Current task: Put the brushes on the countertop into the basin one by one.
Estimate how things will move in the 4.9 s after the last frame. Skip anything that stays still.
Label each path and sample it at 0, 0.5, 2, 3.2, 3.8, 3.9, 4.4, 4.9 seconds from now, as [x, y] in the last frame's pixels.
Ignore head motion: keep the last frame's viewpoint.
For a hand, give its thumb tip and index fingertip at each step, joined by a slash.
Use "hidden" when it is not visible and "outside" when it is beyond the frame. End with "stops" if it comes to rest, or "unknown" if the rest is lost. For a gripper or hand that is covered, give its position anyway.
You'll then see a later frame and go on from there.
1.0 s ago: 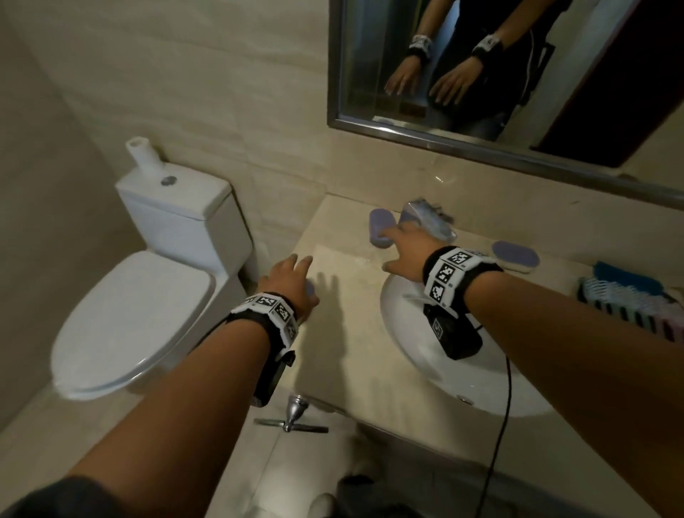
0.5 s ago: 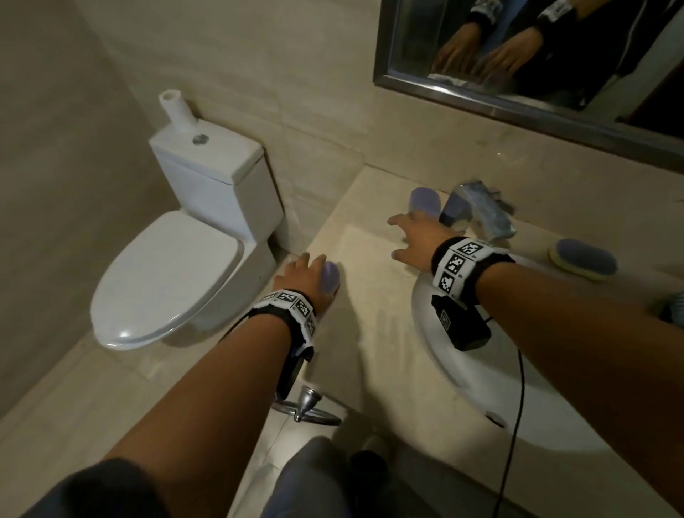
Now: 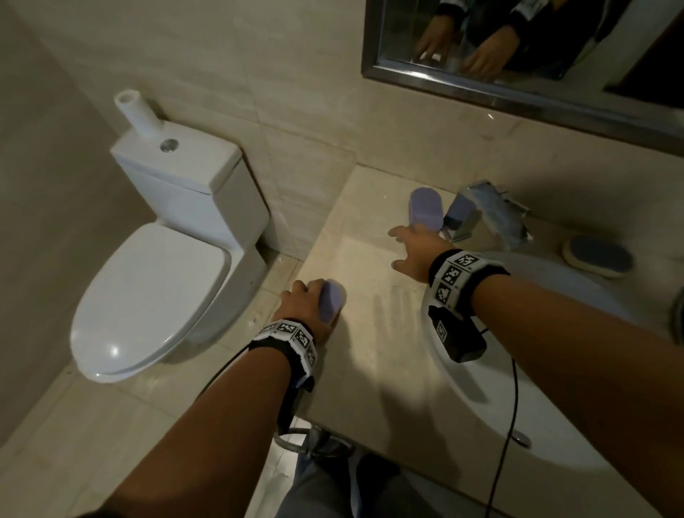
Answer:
purple oval scrub brush: [330, 300] [346, 236] [416, 228] outside outside outside outside outside
purple oval scrub brush: [425, 209] [422, 200] [450, 268] outside outside outside outside hidden
left hand: [333, 322]/[320, 282] [351, 259]/[340, 219] [415, 252]/[415, 206] outside outside outside outside [677, 320]/[675, 273]
right hand: [393, 264]/[391, 231] [398, 234]/[402, 202] [445, 284]/[457, 258] outside outside outside outside outside

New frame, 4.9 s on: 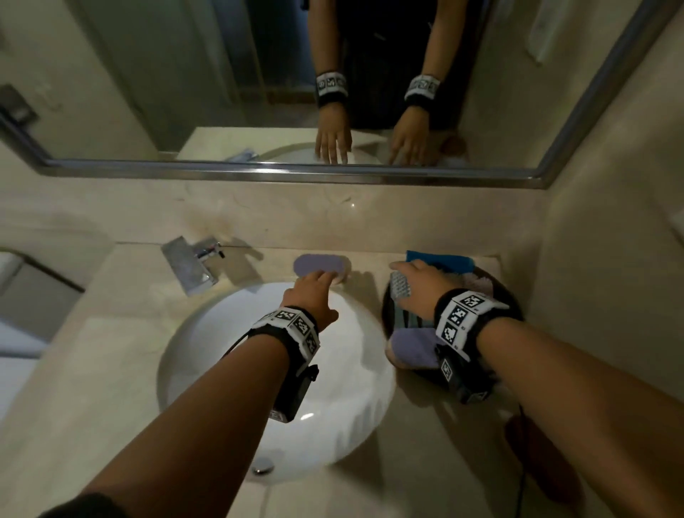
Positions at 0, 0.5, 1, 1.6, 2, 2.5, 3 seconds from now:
purple oval scrub brush with yellowish base: [322, 266] [320, 265] [324, 269] [334, 260] [382, 276] [423, 327] [426, 336]
left hand: [335, 311]/[333, 271] [297, 285]/[296, 249] [298, 279]/[303, 249] [308, 266]/[314, 238] [359, 290]/[358, 251] [406, 346]/[399, 309] [411, 354]/[402, 318]
right hand: [398, 298]/[390, 262] [330, 277]/[331, 249] [323, 281]/[332, 248] [339, 275]/[337, 244] [389, 296]/[386, 257] [430, 339]/[425, 310] [428, 362]/[425, 318]

